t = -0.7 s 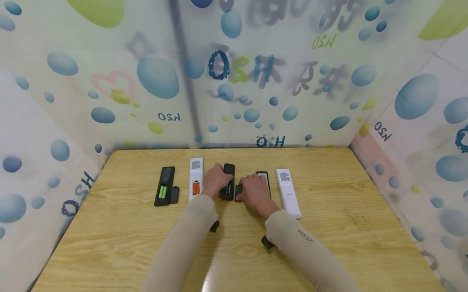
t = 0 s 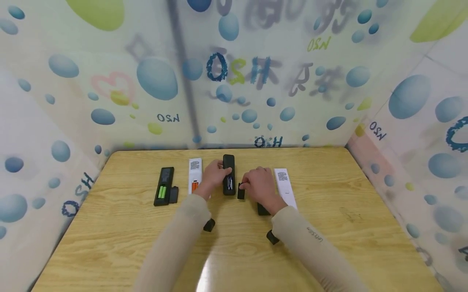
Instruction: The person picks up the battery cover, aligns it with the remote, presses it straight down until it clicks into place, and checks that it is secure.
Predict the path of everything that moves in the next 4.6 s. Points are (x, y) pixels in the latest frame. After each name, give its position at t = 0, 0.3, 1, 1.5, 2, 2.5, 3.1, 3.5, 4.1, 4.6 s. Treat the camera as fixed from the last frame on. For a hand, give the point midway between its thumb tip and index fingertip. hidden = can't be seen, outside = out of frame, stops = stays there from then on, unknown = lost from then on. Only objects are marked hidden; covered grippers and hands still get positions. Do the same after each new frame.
black rounded remote control: (229, 175) (231, 174) (237, 187) (241, 189) stops
black battery cover: (241, 192) (243, 190) (252, 198) (252, 199) (247, 199) (242, 198) stops
left hand: (223, 166) (225, 164) (231, 175) (235, 178) stops
right hand: (237, 187) (239, 185) (249, 192) (249, 192) (243, 194) (239, 193) (238, 193) (239, 193) (241, 191) (243, 190)

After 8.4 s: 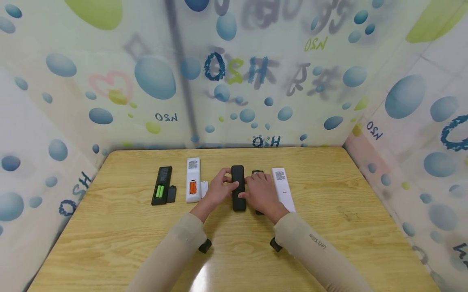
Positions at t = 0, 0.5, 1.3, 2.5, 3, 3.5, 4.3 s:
left hand: (233, 177) (233, 176) (238, 182) (235, 183) (216, 176) (188, 173) (184, 174)
right hand: (238, 190) (239, 187) (254, 184) (256, 186) (243, 188) (219, 191) (204, 187)

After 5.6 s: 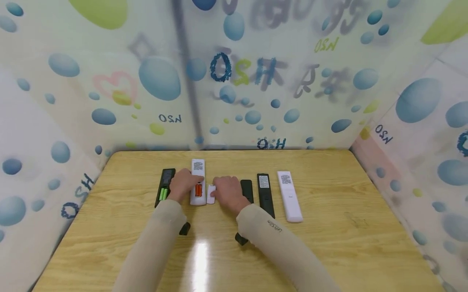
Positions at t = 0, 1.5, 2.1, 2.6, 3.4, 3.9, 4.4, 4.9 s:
white remote with orange batteries: (198, 182) (216, 181) (230, 184) stops
white battery cover: (211, 194) (232, 192) (245, 194) (239, 196) (232, 197) stops
left hand: (193, 179) (210, 174) (224, 177) stops
right hand: (209, 193) (228, 187) (242, 187) (236, 189) (227, 190) stops

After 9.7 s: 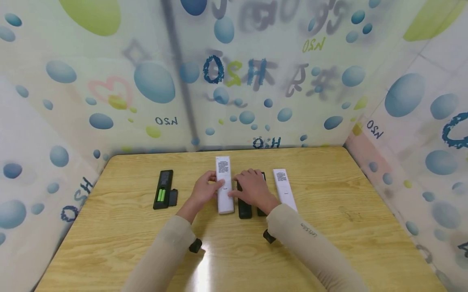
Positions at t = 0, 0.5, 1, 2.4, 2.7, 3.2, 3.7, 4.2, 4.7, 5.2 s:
white remote with orange batteries: (224, 185) (223, 190) stops
left hand: (218, 178) (217, 182) (219, 186) (213, 183) (207, 181) (183, 180) (156, 178) (151, 182) (153, 180) (156, 180)
right hand: (228, 188) (234, 186) (238, 189) (237, 190) (233, 191) (216, 193) (190, 200) (176, 197) (172, 195) (169, 195)

